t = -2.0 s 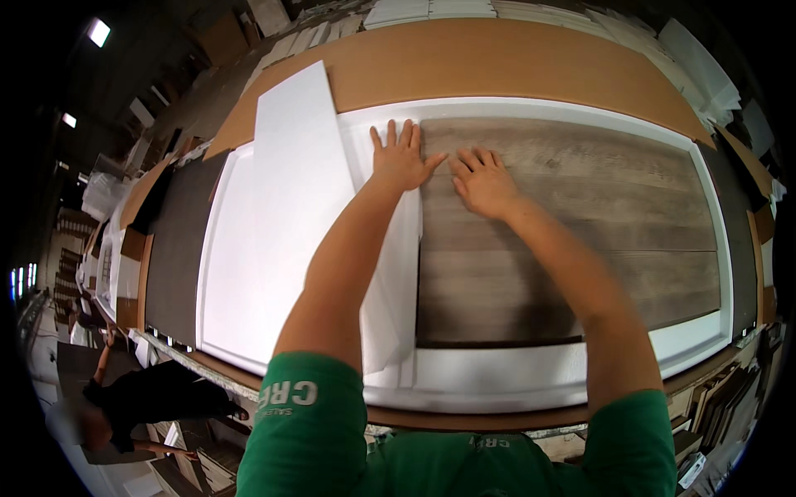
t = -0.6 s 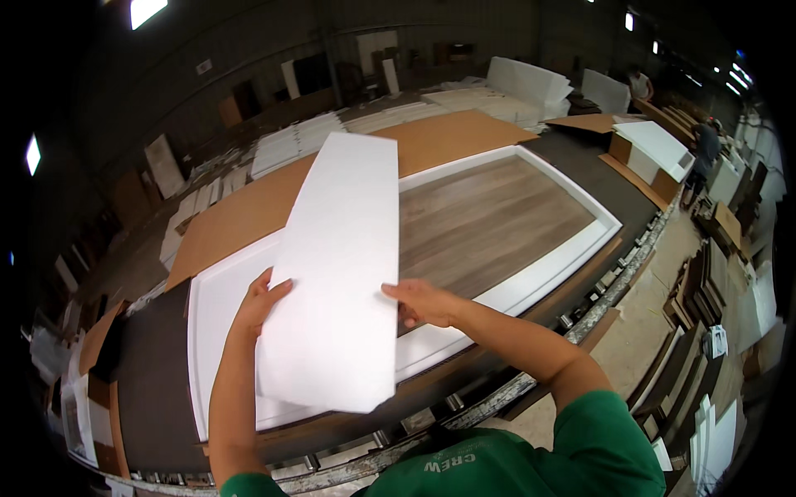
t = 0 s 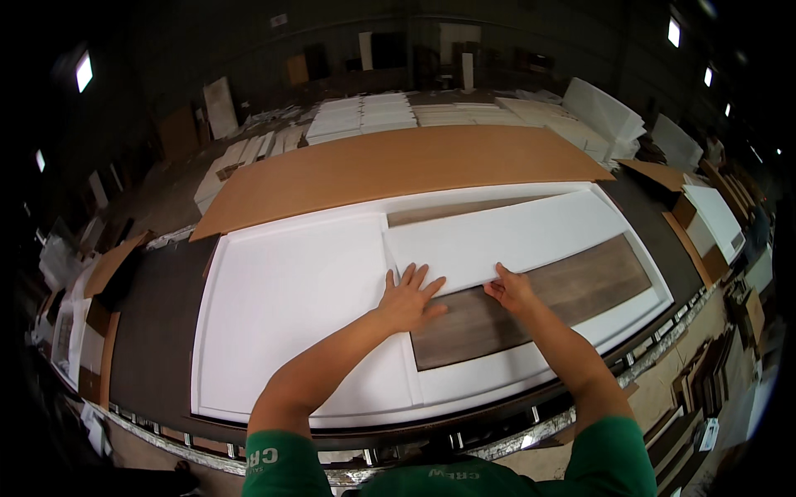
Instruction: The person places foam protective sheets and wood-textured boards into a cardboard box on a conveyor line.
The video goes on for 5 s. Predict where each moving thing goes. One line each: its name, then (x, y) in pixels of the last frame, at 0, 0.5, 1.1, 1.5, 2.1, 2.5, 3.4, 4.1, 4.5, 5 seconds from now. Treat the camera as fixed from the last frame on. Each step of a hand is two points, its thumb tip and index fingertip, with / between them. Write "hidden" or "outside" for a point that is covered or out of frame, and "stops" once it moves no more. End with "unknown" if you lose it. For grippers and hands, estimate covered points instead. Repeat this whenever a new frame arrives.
long wide white foam sheet: (510, 240) (502, 231) (511, 222) (552, 217) stops
bunch of narrow wood-textured boards: hidden hidden (658, 476) (658, 476) (658, 476) (658, 476) (658, 476) (655, 471) (672, 451) (704, 382)
left hand: (442, 314)/(439, 281) (441, 269)/(421, 252) (445, 271)/(437, 243) (466, 381)/(477, 362) (572, 474)/(575, 468) (646, 425)/(642, 425) (678, 436)/(674, 435) (674, 443)/(671, 440) (692, 417)/(689, 416) (696, 339)/(693, 332)
right hand: (494, 265)/(491, 269) (537, 235)/(548, 234) (545, 284)/(549, 266) outside outside outside outside/(622, 495) outside/(628, 492) (649, 476)/(647, 470) (693, 407)/(689, 404)

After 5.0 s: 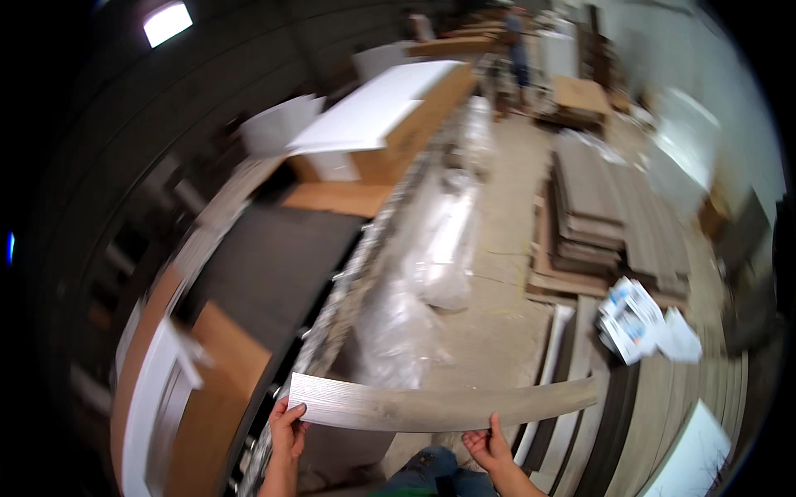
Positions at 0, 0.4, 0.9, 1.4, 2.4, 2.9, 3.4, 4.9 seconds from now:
bunch of narrow wood-textured boards: (448, 408) (270, 457) (165, 429) (173, 421) (174, 421) (170, 402) (175, 414) (197, 419)
left hand: (302, 410)/(298, 399) outside outside (159, 486)/(158, 486) (181, 465)/(165, 440) (173, 444)/(158, 424) (184, 459)/(166, 435) (171, 454)/(162, 455)
right hand: (496, 418)/(479, 421) (376, 383)/(363, 376) (175, 399)/(186, 399) (182, 401)/(196, 410) (209, 388)/(190, 375) (204, 367)/(183, 355) (216, 376)/(195, 365) unknown

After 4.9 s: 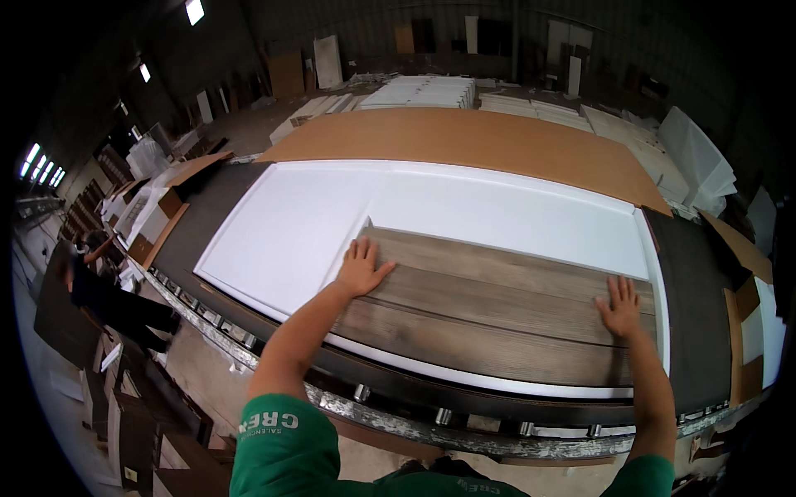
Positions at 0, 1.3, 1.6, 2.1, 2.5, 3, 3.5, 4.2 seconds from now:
bunch of narrow wood-textured boards: (488, 304) (550, 304) stops
large wood-textured panel: (526, 437) (526, 437) (526, 437) (526, 437) (525, 446) (529, 475) (457, 448) (398, 443)
left hand: (393, 262)/(372, 238) (382, 308)/(383, 286) (444, 446)/(443, 443) (501, 445)/(492, 435) (492, 461)/(486, 445) (327, 412)/(329, 413) (329, 413)/(331, 411) (315, 439)/(325, 436)

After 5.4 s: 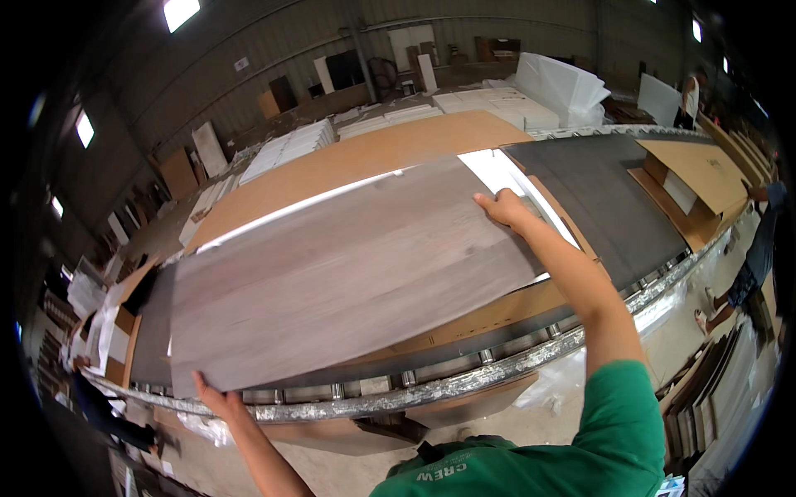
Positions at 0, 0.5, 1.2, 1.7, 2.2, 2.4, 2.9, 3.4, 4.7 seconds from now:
large wood-textured panel: (354, 276) (418, 241) (374, 258) (367, 260) (291, 342) (291, 342) hidden hidden hidden
left hand: (191, 374)/(198, 363) (264, 299)/(272, 297) (283, 292)/(284, 296) (295, 313)/(286, 307) outside outside outside outside (644, 384)/(642, 383)
right hand: (479, 200)/(492, 205) (530, 207)/(534, 208) (516, 233)/(518, 223) (484, 254)/(484, 247) (323, 460)/(312, 461) (374, 486)/(369, 486) (382, 489)/(380, 485) (375, 492)/(372, 488) (641, 490)/outside

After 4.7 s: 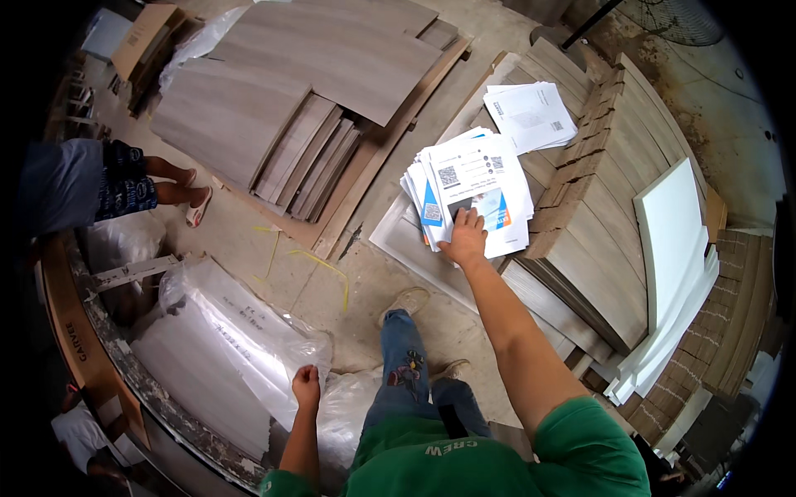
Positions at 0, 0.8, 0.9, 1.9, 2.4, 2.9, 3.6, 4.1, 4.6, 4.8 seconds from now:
printed instruction leaflet: (479, 194) (473, 189) (473, 190) (474, 195) (475, 196) (477, 198) (534, 243) outside outside outside
left hand: (314, 368)/(313, 367) (434, 244)/(430, 242) (435, 238)/(431, 235) (421, 270)/(420, 266) (410, 279)/(408, 277) (441, 242)/(442, 244) (493, 247)/(494, 238) (570, 454)/(578, 445) (544, 470)/(544, 465) (538, 472)/(537, 467)
right hand: (443, 248)/(462, 214) (445, 238)/(467, 218) (443, 237)/(470, 213) (451, 243)/(469, 229) (445, 244)/(466, 230) (455, 243)/(464, 234) (521, 288)/(532, 284) outside outside outside

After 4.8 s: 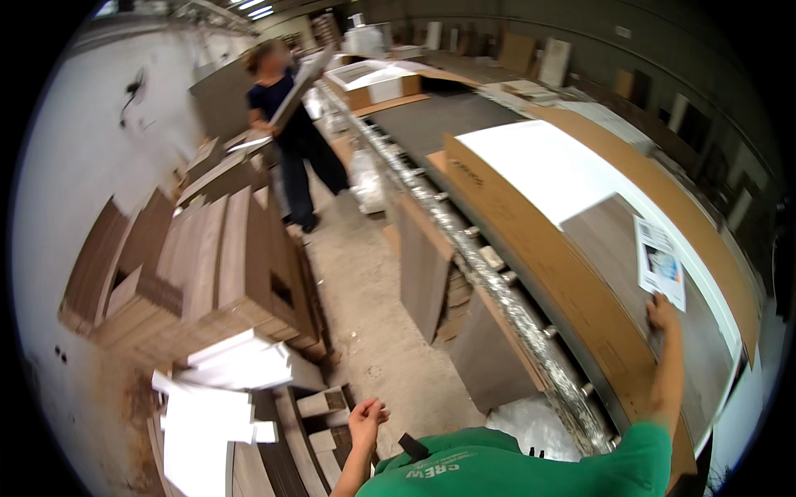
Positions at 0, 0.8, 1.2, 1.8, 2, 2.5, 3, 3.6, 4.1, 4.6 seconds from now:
narrow white foam strip: (205, 404) (205, 404) (205, 404) (205, 404) (205, 404) (199, 401) (182, 418) outside outside (210, 484)
bunch of white foam strips: hidden (212, 398) (212, 398) (212, 398) (212, 398) (212, 398) (212, 398) (229, 405) (253, 352) (253, 352)
square white foam sheet: (199, 450) (199, 450) (199, 450) (199, 450) (199, 450) (199, 450) (199, 450) (199, 450) (199, 450) (217, 446)
left hand: (375, 405)/(375, 402) (332, 468)/(333, 468) (316, 417)/(317, 420) (333, 404)/(329, 407) (376, 482)/(379, 488) (260, 425)/(241, 442) (244, 446)/(235, 459) outside outside (244, 494)/(253, 492)
right hand: (646, 302)/(655, 294) (419, 414)/(416, 406) (396, 357)/(396, 354) (454, 347)/(455, 348) (409, 338)/(413, 335) (360, 383)/(359, 382) (409, 427)/(409, 423) (262, 431)/(243, 431) (234, 422)/(227, 407) (279, 478)/(278, 475)

